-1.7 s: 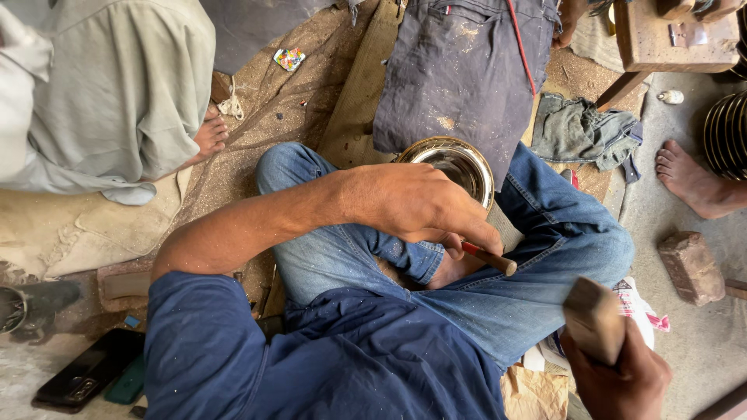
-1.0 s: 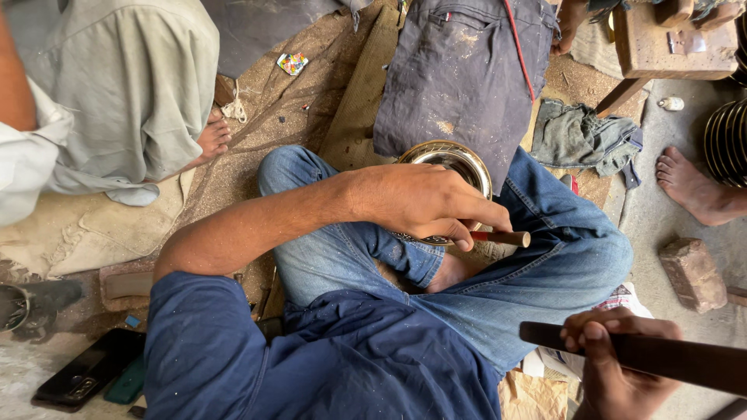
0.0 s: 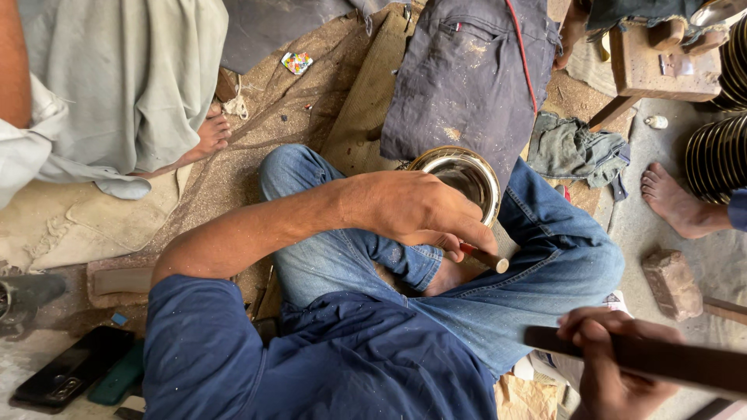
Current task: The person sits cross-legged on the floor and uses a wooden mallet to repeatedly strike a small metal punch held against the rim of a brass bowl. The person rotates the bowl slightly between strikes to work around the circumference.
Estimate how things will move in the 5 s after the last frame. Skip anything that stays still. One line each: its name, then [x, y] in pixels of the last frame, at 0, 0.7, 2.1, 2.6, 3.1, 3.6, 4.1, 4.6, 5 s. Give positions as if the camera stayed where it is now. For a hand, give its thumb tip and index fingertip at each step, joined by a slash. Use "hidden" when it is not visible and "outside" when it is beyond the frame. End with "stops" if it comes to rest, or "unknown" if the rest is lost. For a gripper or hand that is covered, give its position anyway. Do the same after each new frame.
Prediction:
flat wooden mallet: [659, 357] [656, 342] [574, 311] [566, 295] [625, 293] [646, 356] [560, 330] [611, 355] [616, 361]
metal punch with red band: [479, 254] [480, 258] [486, 260] [491, 249] [475, 249] [474, 259] [473, 264] [474, 267] [477, 271]
left hand: [456, 261]/[496, 250] [454, 262]/[494, 257] [460, 261]/[504, 258] [464, 257]/[515, 245] [456, 253]/[493, 246] [450, 263]/[489, 258] [451, 266]/[485, 268] [449, 271]/[484, 273] [448, 274]/[487, 274]
right hand: [594, 323]/[623, 324] [570, 318]/[590, 321] [575, 317]/[598, 310] [555, 311]/[579, 298] [567, 304]/[586, 298] [597, 330]/[636, 326] [572, 331]/[585, 322] [567, 319]/[579, 318] [573, 326]/[581, 324]

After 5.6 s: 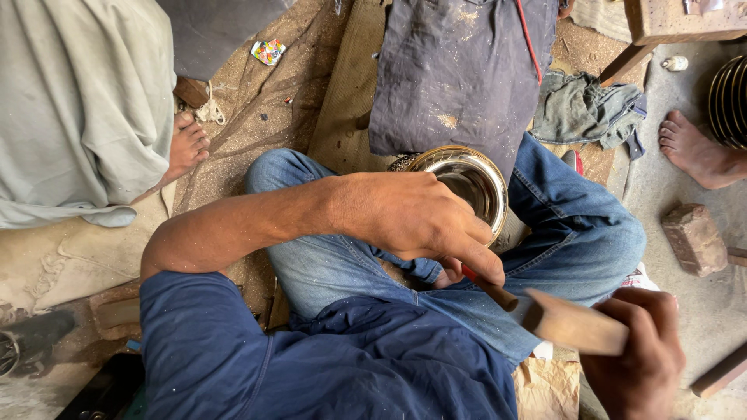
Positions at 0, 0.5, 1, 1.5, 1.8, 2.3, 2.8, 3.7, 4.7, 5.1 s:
flat wooden mallet: [587, 329] [666, 333] [647, 293] [656, 361] [671, 363] [573, 328] [621, 358] [582, 316] [610, 283] [501, 240]
metal punch with red band: [484, 286] [495, 266] [480, 260] [473, 270] [472, 277] [470, 277] [471, 277] [474, 273] [404, 98] [374, 141]
round engraved brass bowl: [455, 196] [455, 196] [455, 196] [455, 196] [455, 196] [455, 196] [455, 196] [455, 196] [455, 196] [437, 195]
left hand: [452, 287]/[495, 287] [470, 272]/[515, 263] [454, 268]/[498, 254] [448, 273]/[488, 275] [446, 271]/[484, 280] [442, 276]/[478, 284] [444, 275]/[479, 285] [447, 274]/[487, 276] [408, 129]/[406, 111] [399, 135]/[402, 146]
right hand: [583, 316]/[603, 310] [588, 311]/[626, 303] [583, 302]/[608, 291] [605, 335]/[650, 330] [583, 313]/[618, 310] [596, 320]/[608, 315] [587, 318]/[610, 315] [591, 317]/[614, 315] [543, 293]/[558, 276] [472, 260]/[469, 215]

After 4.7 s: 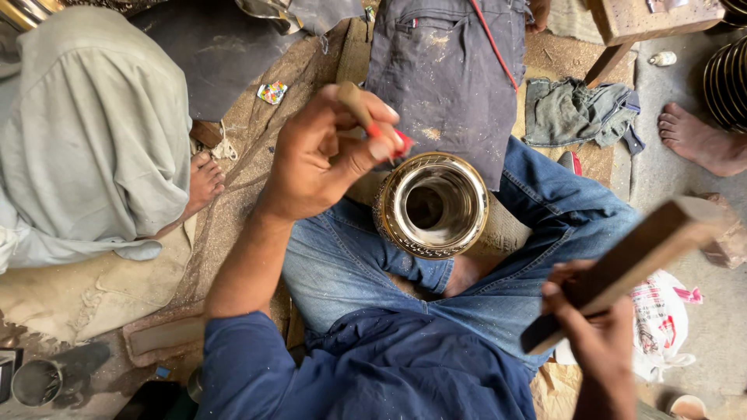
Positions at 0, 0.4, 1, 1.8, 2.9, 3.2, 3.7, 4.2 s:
flat wooden mallet: [616, 274] [499, 243] [518, 166] [554, 231] [532, 258] [523, 290] [534, 295] [553, 282]
metal punch with red band: [373, 124] [366, 164] [385, 254] [345, 238] [419, 249] [432, 243] [432, 242] [426, 244]
left hand: [381, 149]/[377, 134] [387, 156]/[393, 166] [404, 244]/[412, 249] [359, 252]/[362, 234] [434, 246]/[439, 231] [439, 252]/[444, 239] [426, 245]/[446, 237] [434, 245]/[439, 233]
right hand: [550, 292]/[564, 273] [471, 265]/[466, 223] [487, 191]/[474, 156] [510, 259]/[509, 218] [578, 288]/[589, 248] [578, 301]/[586, 271] [581, 313]/[594, 293] [560, 299]/[575, 279]

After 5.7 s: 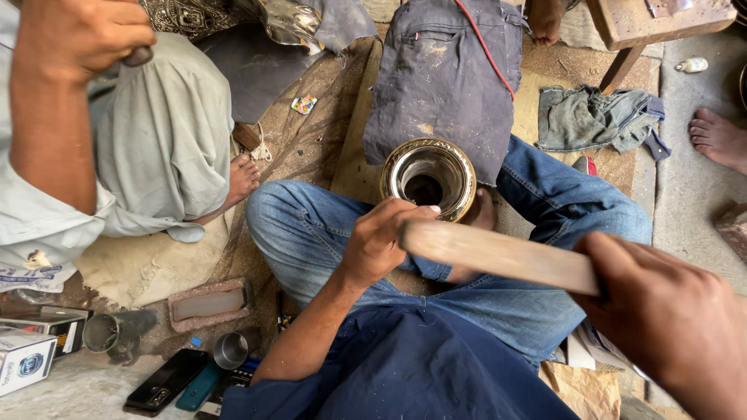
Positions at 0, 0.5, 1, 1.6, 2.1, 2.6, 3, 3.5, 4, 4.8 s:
flat wooden mallet: [519, 260] [535, 238] [649, 193] [521, 248] [536, 239] [523, 224] [515, 235] [528, 240] [600, 197] [532, 238]
metal punch with red band: [411, 224] [411, 214] [403, 220] [400, 223] [409, 221] [403, 216] [396, 219] [404, 220] [402, 208] [413, 219]
left hand: [417, 228]/[430, 211] [415, 221]/[412, 218] [419, 225]/[412, 212] [419, 219]/[419, 204] [421, 227]/[424, 217] [422, 223]/[417, 202] [420, 222]/[414, 202] [420, 223]/[419, 208] [414, 217]/[414, 198] [417, 220]/[424, 215]
right hand: [572, 280]/[595, 267] [588, 265]/[609, 251] [544, 267]/[585, 201] [582, 266]/[572, 219] [610, 273]/[595, 220] [563, 265]/[553, 220] [593, 269]/[574, 217] [595, 274]/[594, 226] [569, 258]/[575, 203] [601, 269]/[606, 228]

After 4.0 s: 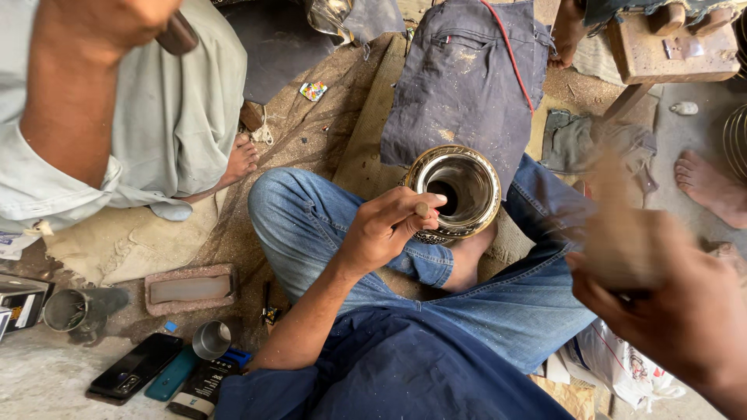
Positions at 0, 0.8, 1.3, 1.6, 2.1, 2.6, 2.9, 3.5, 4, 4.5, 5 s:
flat wooden mallet: [616, 228] [541, 258] [642, 201] [573, 208] [554, 251] [563, 209] [528, 203] [540, 209] [541, 211] [537, 229] [616, 150]
metal punch with red band: [423, 212] [430, 224] [425, 204] [431, 206] [433, 218] [416, 190] [409, 189] [414, 191] [415, 194] [426, 203] [421, 180]
left hand: [433, 223]/[436, 204] [432, 226]/[444, 222] [435, 222]/[446, 193] [433, 223]/[448, 197] [436, 229]/[449, 210] [427, 210]/[435, 185] [425, 209]/[432, 180] [424, 209]/[432, 175] [427, 213]/[432, 192] [429, 216]/[427, 196] [427, 199]/[437, 176]
right hand: [578, 282]/[592, 230] [604, 295]/[616, 257] [602, 252]/[625, 210] [599, 269]/[614, 228] [605, 290]/[622, 256] [606, 255]/[630, 208] [584, 251]/[592, 194] [611, 252]/[606, 202] [596, 264]/[609, 213] [605, 265]/[611, 230] [598, 205]/[627, 170]

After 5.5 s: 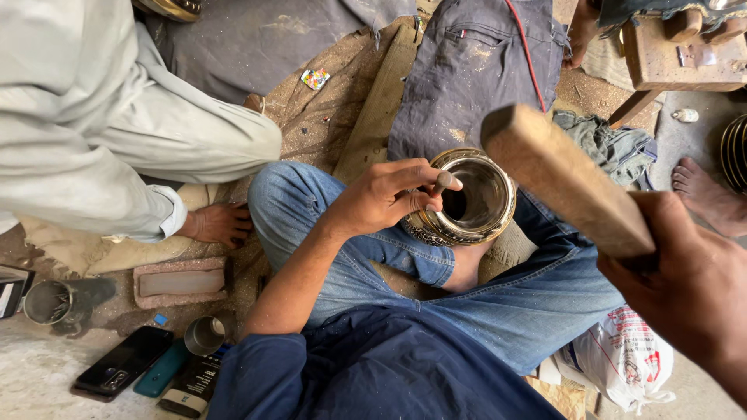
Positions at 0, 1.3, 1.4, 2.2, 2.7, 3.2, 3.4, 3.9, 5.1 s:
flat wooden mallet: [580, 189] [554, 196] [583, 176] [617, 258] [637, 256] [583, 251] [592, 250] [600, 253] [588, 247]
metal punch with red band: [437, 188] [436, 181] [438, 181] [514, 199] [527, 200] [515, 207] [518, 206] [527, 207] [536, 209]
left hand: [439, 205]/[457, 182] [433, 197]/[456, 179] [432, 199]/[456, 179] [515, 221]/[529, 191] [526, 218]/[538, 187] [519, 219]/[528, 194] [517, 220]/[529, 192] [523, 224]/[535, 195] [525, 226]/[541, 198]
right hand: [607, 257]/[622, 208] [601, 232]/[625, 194] [604, 243]/[625, 202] [564, 291]/[586, 267] [605, 303]/[642, 284] [613, 310]/[641, 279] [607, 307]/[638, 281] [602, 313]/[626, 290] [593, 297]/[621, 286]

